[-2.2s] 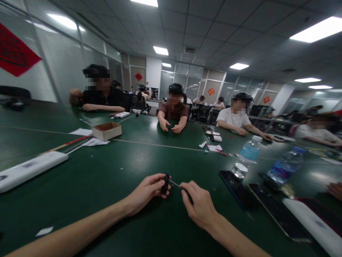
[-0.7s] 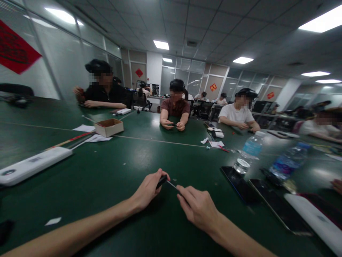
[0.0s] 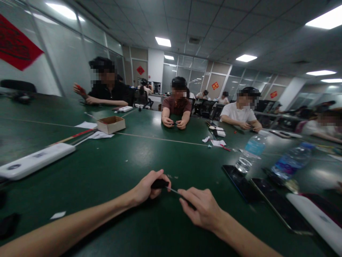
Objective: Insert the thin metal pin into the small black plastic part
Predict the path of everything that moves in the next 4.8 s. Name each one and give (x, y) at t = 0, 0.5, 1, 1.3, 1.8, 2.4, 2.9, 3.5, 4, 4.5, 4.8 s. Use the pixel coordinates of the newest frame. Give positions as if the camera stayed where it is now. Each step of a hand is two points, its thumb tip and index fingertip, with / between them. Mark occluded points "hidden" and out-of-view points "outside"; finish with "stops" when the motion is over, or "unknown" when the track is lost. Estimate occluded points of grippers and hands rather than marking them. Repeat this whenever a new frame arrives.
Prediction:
small black plastic device: (159, 184) (158, 171) (157, 169) (156, 170) (169, 177) (172, 182) (172, 182) (171, 184) (174, 184) (174, 186) (175, 190)
thin screwdriver with dark handle: (182, 196) (189, 188) (186, 183) (177, 187) (188, 178) (185, 183) (186, 182) (186, 186) (186, 186) stops
small black plastic cover: hidden hidden (170, 198) (170, 194) (177, 180) (175, 183) (176, 183) (175, 186) hidden hidden hidden
left hand: (163, 170)/(170, 189) (157, 162)/(165, 170) (159, 162)/(163, 165) (159, 162)/(163, 164) (174, 182)/(174, 177) (177, 192)/(175, 184) (177, 191)/(174, 183) (174, 179)/(176, 174) (175, 190)/(179, 190) (175, 190)/(173, 197) (175, 195)/(174, 201)
right hand: (185, 202)/(178, 192) (189, 192)/(185, 185) (180, 192)/(182, 189) (173, 196)/(172, 192) (182, 181)/(179, 180) (180, 186)/(179, 185) (180, 186)/(179, 185) (181, 192)/(178, 187) (183, 190)/(180, 185) (179, 191)/(180, 189) (177, 195)/(182, 191)

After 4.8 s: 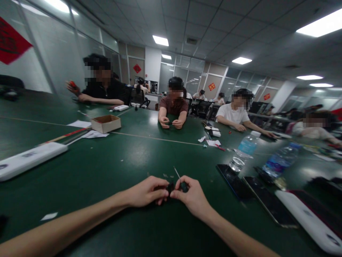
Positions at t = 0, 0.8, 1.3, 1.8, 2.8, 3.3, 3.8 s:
small black plastic device: (170, 188) (165, 172) (164, 171) (163, 171) (164, 169) (164, 171) (166, 173)
thin screwdriver with dark handle: (182, 182) (180, 182) (176, 188) (177, 183) (179, 185) (179, 185) (181, 181)
left hand: (170, 193)/(168, 200) (165, 171)/(170, 174) (163, 170)/(168, 172) (162, 169)/(166, 172) (163, 169)/(166, 166) (163, 171)/(168, 165) (166, 174)/(170, 171)
right hand: (172, 193)/(177, 190) (178, 186)/(174, 187) (178, 193)/(174, 183) (178, 189)/(176, 183) (180, 188)/(176, 184) (180, 189)/(176, 185) (182, 185)/(178, 179)

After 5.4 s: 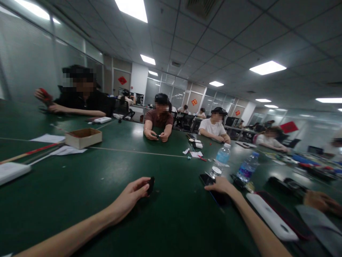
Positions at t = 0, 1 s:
thin screwdriver with dark handle: (214, 181) (226, 186)
right hand: (207, 188)/(214, 184) (227, 203)/(227, 191)

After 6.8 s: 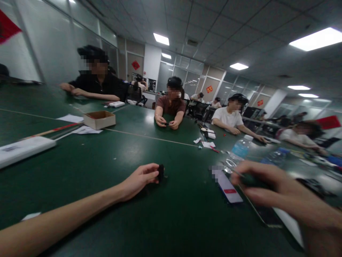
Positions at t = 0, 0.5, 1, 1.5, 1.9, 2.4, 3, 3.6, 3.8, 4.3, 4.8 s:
thin screwdriver with dark handle: (243, 178) (178, 181) (178, 184) (177, 186) (177, 187) (183, 178) (176, 188) (177, 187) (176, 187) (176, 184) (179, 182)
left hand: (161, 172)/(165, 169) (161, 171)/(165, 169) (160, 171)/(164, 168) (161, 176)/(165, 170) (161, 176)/(165, 173) (164, 181)/(167, 180) (162, 175)/(167, 170) (162, 174)/(166, 169) (162, 176)/(167, 170) (161, 172)/(165, 172) (161, 173)/(166, 172)
right hand: (247, 191)/(240, 183) (178, 185)/(178, 177) (179, 187)/(177, 183) (178, 189)/(175, 185) (177, 190)/(175, 187) (182, 181)/(179, 178) (176, 190)/(174, 189) (177, 189)/(174, 187) (177, 189)/(174, 187) (177, 188)/(175, 185) (179, 185)/(176, 181)

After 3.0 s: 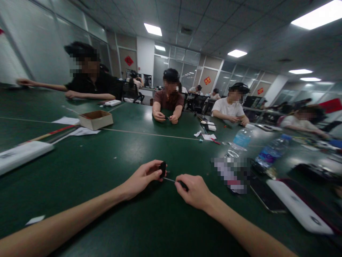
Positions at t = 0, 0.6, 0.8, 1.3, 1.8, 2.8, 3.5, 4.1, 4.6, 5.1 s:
thin screwdriver with dark handle: (178, 183) (179, 181) (178, 181) (178, 179) stops
right hand: (178, 184)/(176, 183) (179, 183)/(176, 181) (179, 183)/(176, 182) (179, 182)/(177, 180) (181, 180)/(177, 175) (182, 181)/(179, 172) (182, 181)/(179, 175) stops

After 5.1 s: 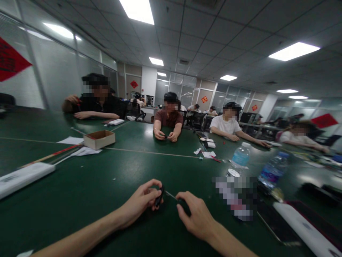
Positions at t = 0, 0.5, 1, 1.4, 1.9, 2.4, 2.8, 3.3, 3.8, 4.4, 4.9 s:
thin screwdriver with dark handle: (179, 201) (179, 200) (179, 201) (180, 201) (180, 200) (179, 200) (181, 204) (172, 224) (179, 204) (180, 201) (179, 201)
left hand: (162, 190)/(164, 188) (160, 188)/(164, 186) (161, 190)/(164, 186) (161, 191)/(161, 189) (159, 186)/(160, 190) (160, 187)/(158, 192) (160, 189)/(157, 193) (160, 188)/(158, 193) (159, 186)/(159, 191) (160, 187)/(158, 192) (161, 189)/(164, 189)
right hand: (181, 207)/(177, 200) (181, 206)/(177, 199) (181, 207)/(177, 200) (180, 208)/(177, 199) (181, 206)/(177, 199) (181, 206)/(177, 199) (181, 211)/(177, 204) (178, 228)/(171, 222) (180, 209)/(177, 204) (182, 207)/(178, 201) (181, 206)/(178, 201)

